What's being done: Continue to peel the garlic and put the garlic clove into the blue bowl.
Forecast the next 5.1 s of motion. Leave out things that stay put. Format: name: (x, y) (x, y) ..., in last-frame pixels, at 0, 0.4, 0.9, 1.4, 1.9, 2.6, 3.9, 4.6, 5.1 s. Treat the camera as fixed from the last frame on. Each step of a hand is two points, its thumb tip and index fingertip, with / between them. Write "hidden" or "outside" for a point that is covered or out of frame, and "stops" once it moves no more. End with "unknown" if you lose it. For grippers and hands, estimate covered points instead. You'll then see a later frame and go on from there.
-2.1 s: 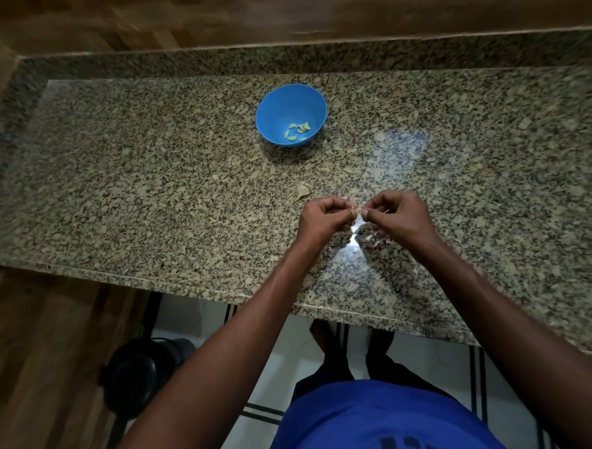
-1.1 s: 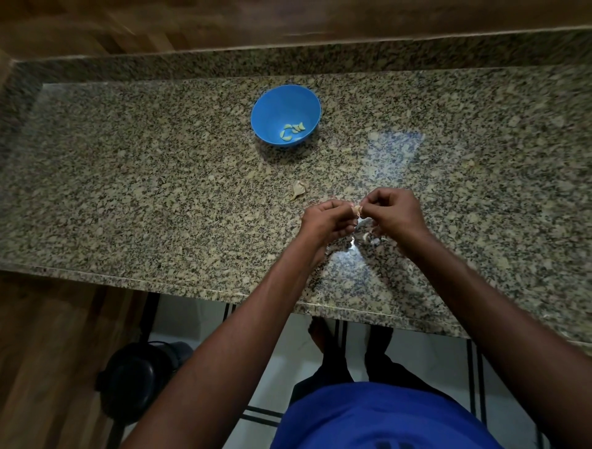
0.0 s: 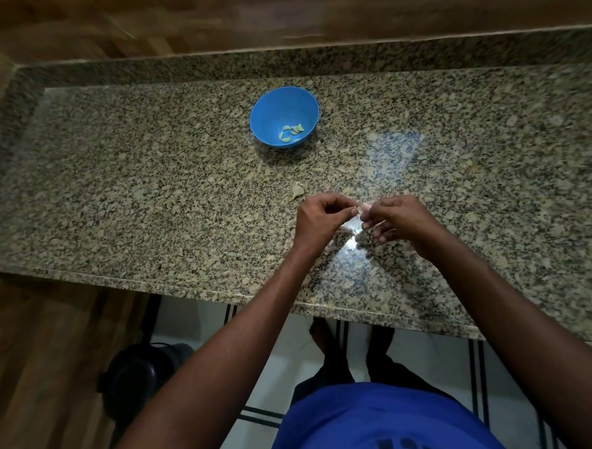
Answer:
small slender garlic clove: (361, 207) (362, 216) (363, 212) (364, 210) (361, 214) (343, 203) hidden hidden (303, 242)
papery garlic skin scraps: hidden hidden hidden (374, 208) (379, 217) (378, 225) (376, 241) (351, 246) (345, 237)
left hand: (355, 211)/(353, 208) (357, 216)/(356, 214) (354, 215)/(358, 214) (360, 207)/(367, 207) (357, 219)/(361, 211) (341, 201)/(344, 197) (318, 242)/(323, 237) (313, 251)/(317, 253) (303, 246)/(301, 242)
right hand: (366, 211)/(366, 220) (369, 221)/(369, 226) (372, 218)/(371, 222) (375, 211)/(375, 219) (381, 214)/(381, 222) (380, 221)/(383, 229) (384, 241)/(381, 247) (363, 246)/(358, 252) (347, 239)/(344, 238)

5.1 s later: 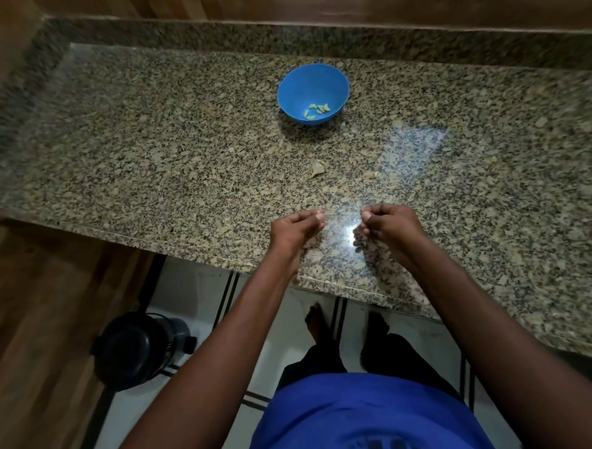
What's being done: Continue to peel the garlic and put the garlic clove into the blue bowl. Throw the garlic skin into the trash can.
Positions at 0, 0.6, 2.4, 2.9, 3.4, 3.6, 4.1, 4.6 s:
small slender garlic clove: (322, 217) (173, 274) hidden hidden hidden hidden (49, 297) (270, 204)
papery garlic skin scraps: (364, 217) (190, 268) (109, 355) hidden hidden hidden hidden hidden
left hand: (321, 220)/(319, 217) (165, 284)/(161, 278) (106, 370)/(107, 366) (131, 352)/(131, 353) (103, 355)/(104, 354) (70, 360)/(66, 355) (24, 309)/(27, 300) (258, 204)/(267, 201)
right hand: (365, 219)/(363, 218) (192, 270)/(187, 270) (113, 352)/(105, 353) (133, 337)/(143, 331) (113, 338)/(109, 343) (84, 344)/(84, 347) (56, 293)/(51, 299) (299, 199)/(293, 201)

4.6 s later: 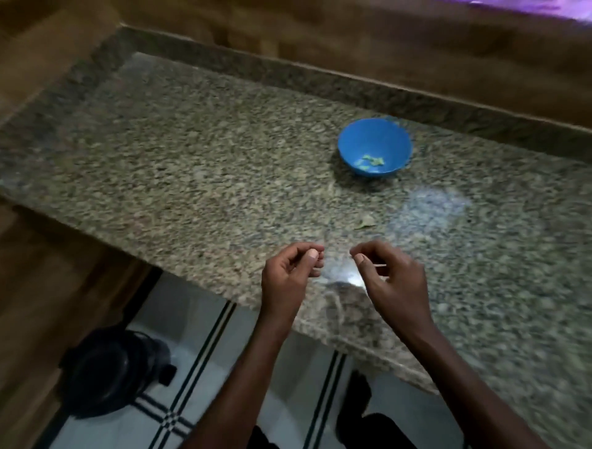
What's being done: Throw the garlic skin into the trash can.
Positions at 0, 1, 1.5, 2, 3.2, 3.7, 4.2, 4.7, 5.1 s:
small slender garlic clove: (320, 252) (376, 171) stops
partial white garlic bulb: (367, 221) (367, 221) (367, 221) (370, 218) (431, 234) (431, 235) (425, 234) (421, 238) (422, 240)
left hand: (313, 252)/(323, 250) (354, 244)/(342, 219) (355, 244)/(343, 218) (356, 239)/(352, 217) (428, 242)/(431, 228) (434, 235)/(431, 226) (425, 236)/(425, 229) (420, 241)/(421, 231) (424, 246)/(419, 236)
right hand: (360, 256)/(355, 257) (416, 207)/(416, 200) (395, 148)/(388, 146) (375, 219)/(373, 210) (441, 239)/(437, 237) (442, 239)/(437, 235) (432, 241)/(430, 235) (430, 247)/(427, 243) (428, 247)/(425, 246)

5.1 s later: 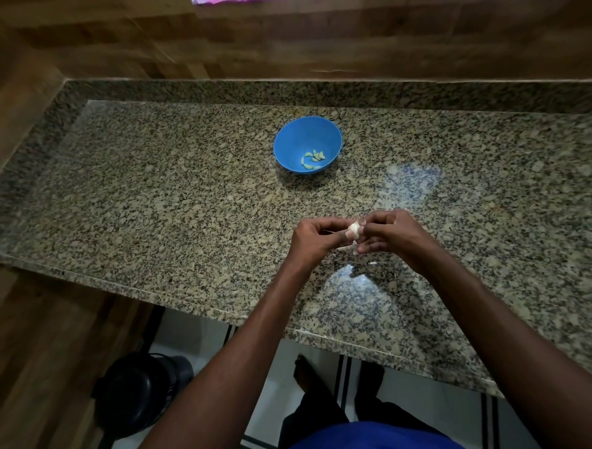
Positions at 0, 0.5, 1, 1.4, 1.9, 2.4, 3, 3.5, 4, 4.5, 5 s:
partial white garlic bulb: (354, 229) (352, 233) (351, 243) (353, 243) (351, 240) (354, 237) (354, 231) (358, 236) (348, 237) (333, 226) (326, 233)
left hand: (352, 235)/(350, 226) (350, 238)/(348, 228) (350, 249)/(347, 240) (351, 247)/(348, 237) (350, 245)/(347, 234) (353, 242)/(348, 231) (351, 236)/(348, 226) (356, 241)/(352, 231) (345, 242)/(345, 231) (330, 227)/(324, 221) (312, 242)/(315, 232)
right hand: (360, 234)/(359, 233) (354, 235)/(356, 235) (354, 245)/(356, 244) (357, 247)/(359, 242) (355, 241)/(356, 244) (357, 238)/(359, 239) (357, 235)/(352, 235) (356, 237)/(352, 238) (360, 246)/(351, 242) (362, 250)/(360, 242) (366, 253)/(363, 251)

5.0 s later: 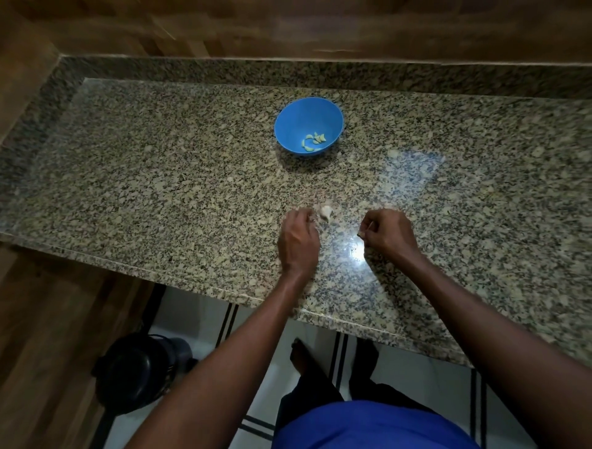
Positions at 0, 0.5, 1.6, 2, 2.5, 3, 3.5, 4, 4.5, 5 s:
unpeeled garlic clove: (361, 233) (377, 237) (375, 238) (380, 235) (382, 227) (382, 226) (387, 220) (385, 226) (383, 226) (389, 226)
left hand: (311, 223)/(315, 214) (357, 245)/(355, 221) (357, 245)/(352, 222) (362, 234)/(364, 222) (378, 226)/(375, 224) (374, 225)/(373, 223) (382, 217)/(380, 215) (375, 225)/(375, 227) (376, 226)/(381, 224) (382, 226)/(380, 225)
right hand: (364, 235)/(361, 233) (378, 235)/(383, 235) (375, 235)/(380, 231) (386, 238)/(386, 237) (386, 232)/(386, 234) (390, 228)/(391, 233) (394, 223)/(392, 221) (391, 228)/(394, 227) (397, 251)/(397, 247) (394, 230)/(392, 230)

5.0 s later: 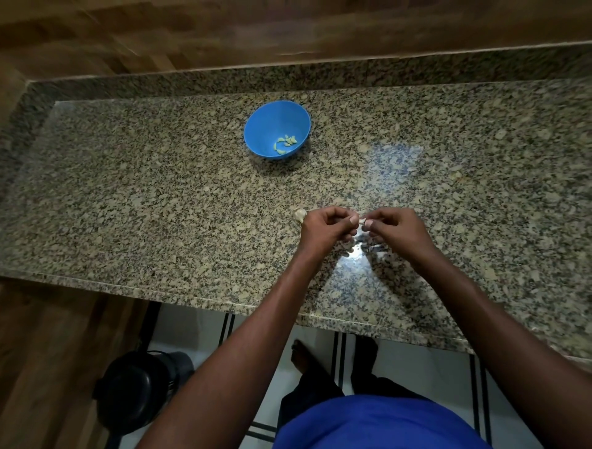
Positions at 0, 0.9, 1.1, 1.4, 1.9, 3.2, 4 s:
left hand: (353, 221)/(352, 220) (359, 219)/(360, 211) (360, 220)/(360, 216) (359, 218)/(357, 217) (361, 219)/(358, 213) (358, 217)/(357, 219) (355, 222)/(357, 221)

